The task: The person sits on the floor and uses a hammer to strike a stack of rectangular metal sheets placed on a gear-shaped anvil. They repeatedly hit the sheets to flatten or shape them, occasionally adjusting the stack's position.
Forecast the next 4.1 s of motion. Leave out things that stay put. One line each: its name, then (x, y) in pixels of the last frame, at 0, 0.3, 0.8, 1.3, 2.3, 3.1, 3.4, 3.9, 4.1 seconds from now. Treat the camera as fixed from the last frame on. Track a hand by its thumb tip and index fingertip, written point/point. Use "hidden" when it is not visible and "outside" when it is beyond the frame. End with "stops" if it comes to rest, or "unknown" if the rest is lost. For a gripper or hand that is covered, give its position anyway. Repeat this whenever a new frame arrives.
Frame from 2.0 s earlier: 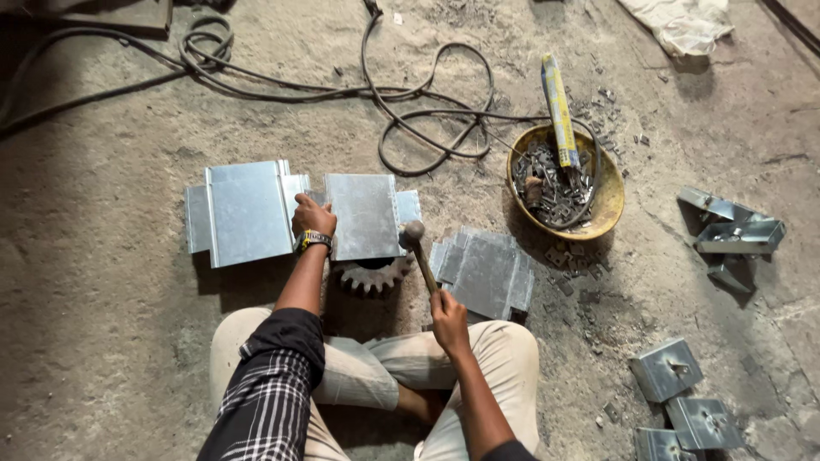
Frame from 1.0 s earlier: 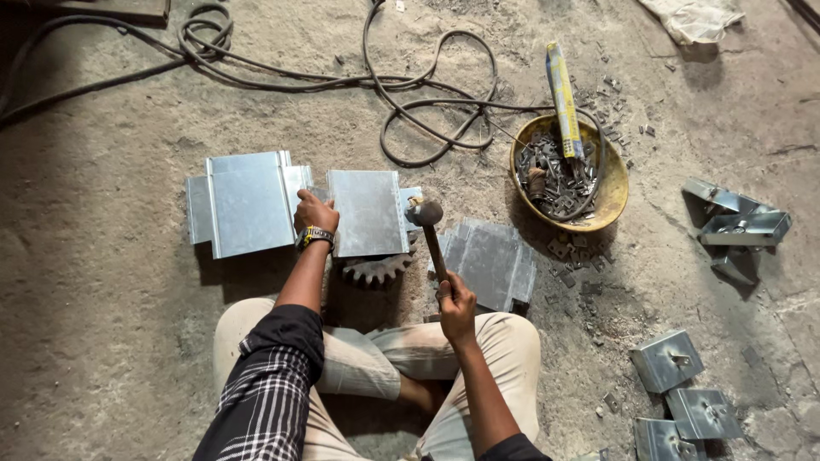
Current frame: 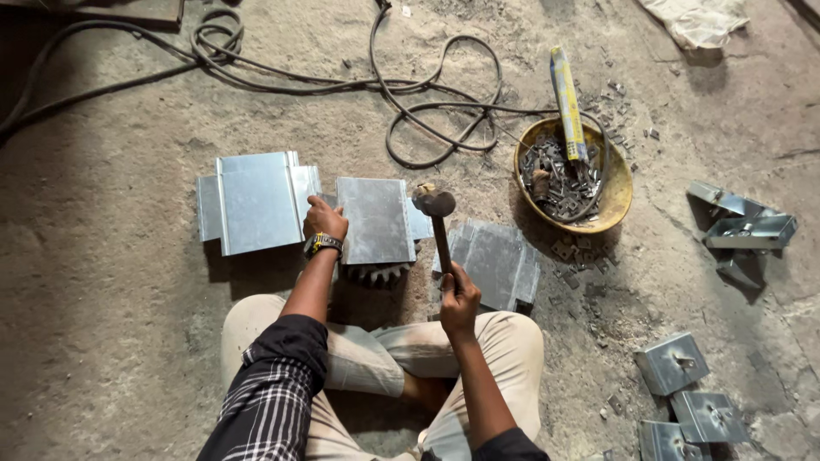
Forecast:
hammer with wooden handle: (441, 237) (435, 245) (450, 231) (434, 235) (420, 239) (428, 253) (452, 227) (441, 226) (420, 242)
tabbed metal sheet with marker writing on one side: (374, 220) (373, 220) (373, 224) (373, 227) (369, 229) (374, 235) stops
left hand: (340, 211)/(316, 207) (338, 211)/(314, 207) (339, 214)/(315, 209) (339, 216)/(314, 209) (336, 219)/(313, 214) (341, 223)/(315, 216) (338, 226)/(316, 221) stops
right hand: (446, 279)/(442, 270) (441, 280)/(440, 274) (452, 270)/(448, 258) (444, 271)/(442, 260) (442, 266)/(438, 258) (446, 276)/(444, 269) (456, 265)/(451, 251) (449, 265)/(446, 255) (438, 268)/(435, 262)

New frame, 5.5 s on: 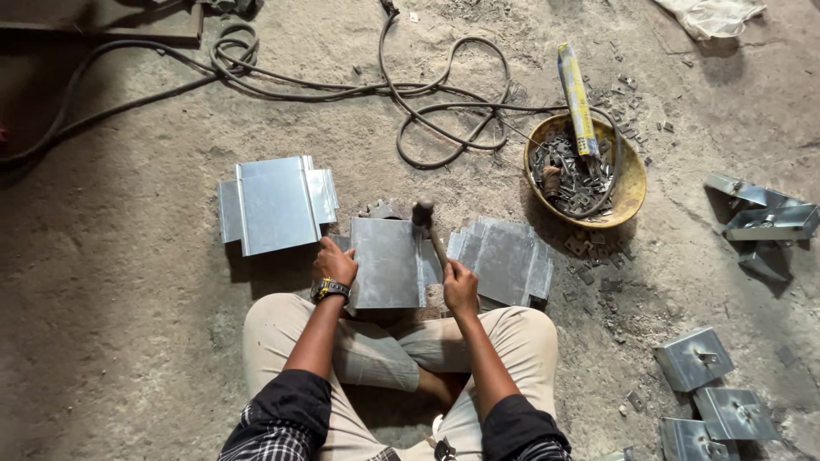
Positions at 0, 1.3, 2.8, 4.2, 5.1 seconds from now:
tabbed metal sheet with marker writing on one side: (386, 262) (382, 256) (383, 240) (366, 243) (366, 233)
left hand: (352, 249)/(329, 247) (348, 244)/(325, 241) (349, 227)/(327, 223) (335, 233)/(312, 222) (336, 224)/(315, 214)

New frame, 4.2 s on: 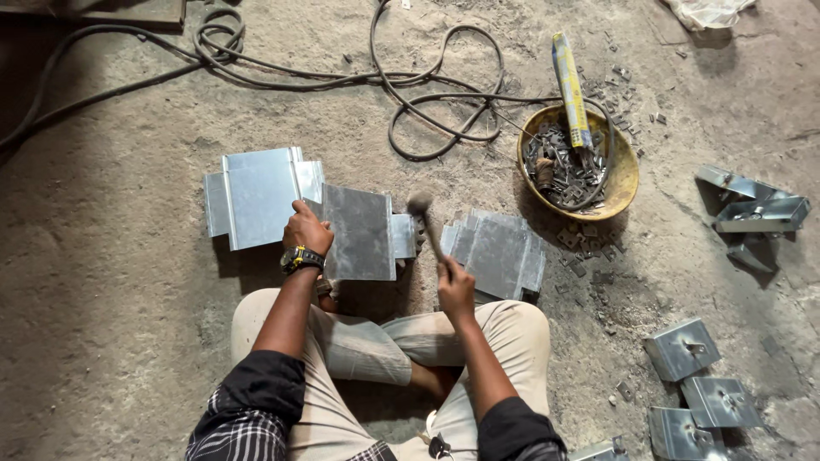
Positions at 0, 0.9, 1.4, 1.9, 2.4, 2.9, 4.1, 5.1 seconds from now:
hammer with wooden handle: (432, 234) (429, 240) (437, 240) (437, 236) (449, 227) (438, 228) (439, 242) (437, 251)
tabbed metal sheet with marker writing on one side: (357, 233) (357, 223) (357, 221) (361, 218) (355, 209) (354, 208) (356, 210) (362, 217)
left hand: (326, 223)/(301, 212) (327, 214)/(304, 204) (326, 210)/(302, 199) (328, 209)/(305, 199) (325, 202)/(300, 193) (324, 202)/(299, 193) (325, 202)/(301, 192) (330, 207)/(307, 197)

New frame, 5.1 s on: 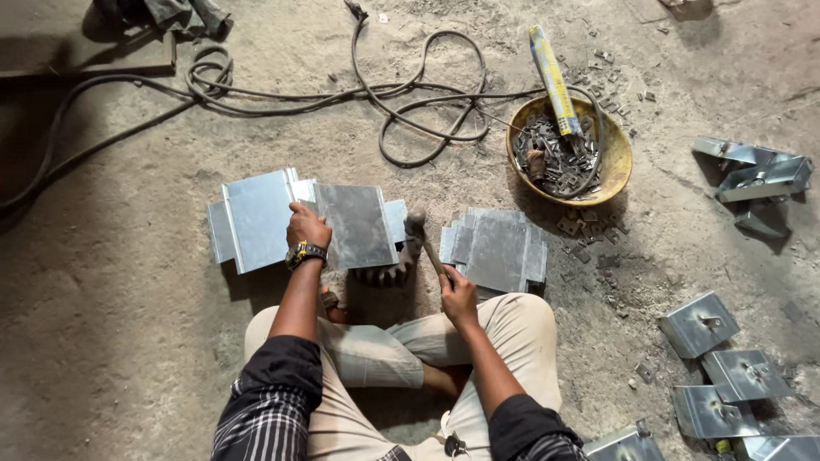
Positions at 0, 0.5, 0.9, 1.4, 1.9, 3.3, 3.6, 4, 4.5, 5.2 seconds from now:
hammer with wooden handle: (430, 251) (428, 241) (431, 241) (430, 242) (426, 226) (439, 255) (444, 250) (442, 232) (426, 225) (435, 213)
tabbed metal sheet with marker writing on one side: (355, 225) (355, 234) (355, 236) (352, 238) (354, 239) (383, 239) (377, 242) (380, 253) stops
left hand: (323, 219)/(300, 211) (324, 230)/(301, 225) (323, 230)/(300, 224) (321, 230)/(298, 224) (321, 231)/(297, 225) (336, 270)/(369, 249) (356, 270)/(346, 246) (362, 267)/(327, 238) stops
right hand: (444, 271)/(444, 262) (443, 264)/(443, 253) (447, 268)/(446, 255) (448, 267)/(447, 256) (441, 254)/(440, 245) (450, 272)/(451, 272) (452, 266)/(454, 265) (447, 265)/(455, 254) (437, 260)/(439, 249) (443, 251)/(441, 231)

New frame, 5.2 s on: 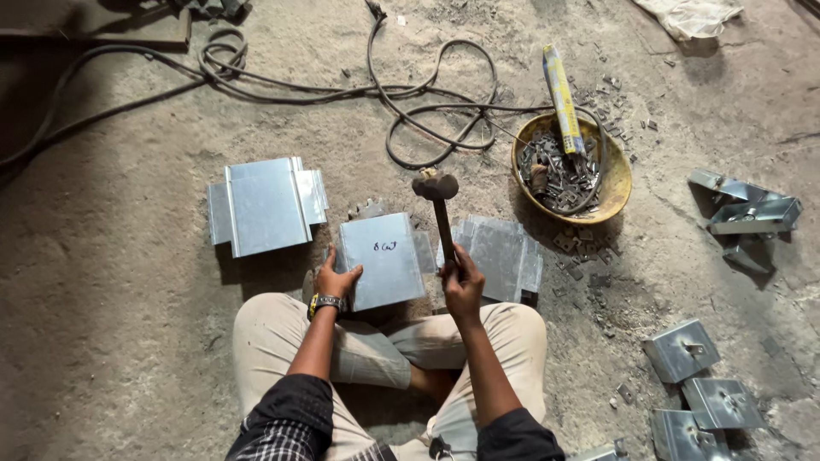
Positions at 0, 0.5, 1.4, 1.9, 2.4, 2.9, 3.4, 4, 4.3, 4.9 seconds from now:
hammer with wooden handle: (443, 225) (469, 233) (447, 230) (443, 238) (435, 243) (450, 244) (451, 247) (437, 236) (425, 252) (433, 247)
tabbed metal sheet with marker writing on one side: (382, 261) (381, 261) (381, 255) (379, 253) (372, 243) (374, 240) (374, 239) (375, 235) (375, 233) (374, 227)
left hand: (362, 269)/(331, 244) (361, 268)/(330, 238) (393, 290)/(383, 227) (391, 285)/(380, 225) (385, 272)/(369, 217) (387, 271)/(375, 216) (394, 276)/(377, 227) (393, 274)/(381, 224) (392, 268)/(381, 220) (395, 257)/(377, 215)
right hand: (447, 264)/(447, 243) (462, 273)/(471, 252) (445, 269)/(448, 248) (444, 268)/(444, 250) (437, 274)/(439, 260) (449, 272)/(452, 259) (454, 273)/(454, 258) (439, 264)/(439, 249) (433, 266)/(435, 253) (432, 269)/(435, 253)

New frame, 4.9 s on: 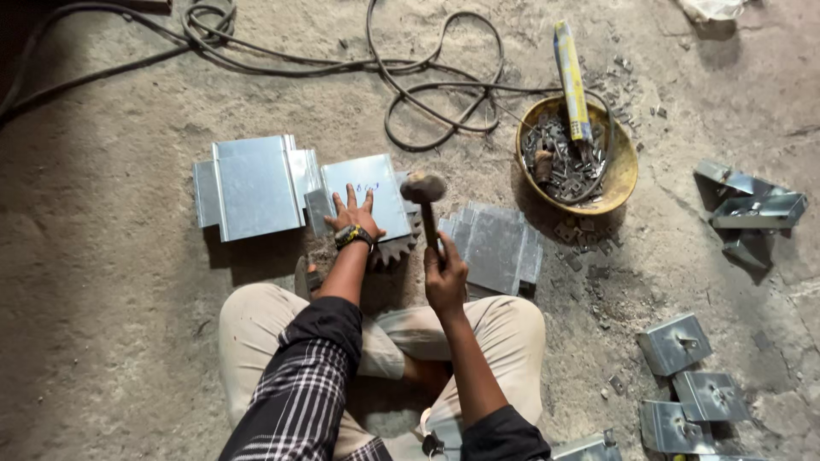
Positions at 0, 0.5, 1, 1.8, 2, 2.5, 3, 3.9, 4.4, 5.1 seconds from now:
hammer with wooden handle: (428, 224) (437, 228) (436, 233) (446, 224) (420, 235) (437, 240) (437, 224) (424, 226) (431, 229) (465, 240)
tabbed metal sheet with marker writing on one side: (365, 200) (366, 193) (368, 191) (368, 191) (364, 189) (369, 189) (365, 208) (365, 210) (365, 206) (367, 217)
left hand: (386, 232)/(368, 187) (385, 230)/(374, 183) (386, 231)/(376, 187) (386, 228)/(375, 184) (386, 228)/(375, 183) (386, 226)/(376, 182) (384, 245)/(373, 203) (383, 245)/(372, 203) (381, 245)/(372, 201) (380, 256)/(372, 204)
right hand: (426, 247)/(430, 230) (431, 252)/(435, 239) (435, 255)/(437, 237) (444, 253)/(447, 233) (431, 257)/(431, 244) (436, 266)/(436, 255) (443, 259)/(443, 240) (431, 251)/(429, 236) (435, 258)/(435, 237) (453, 257)/(464, 237)

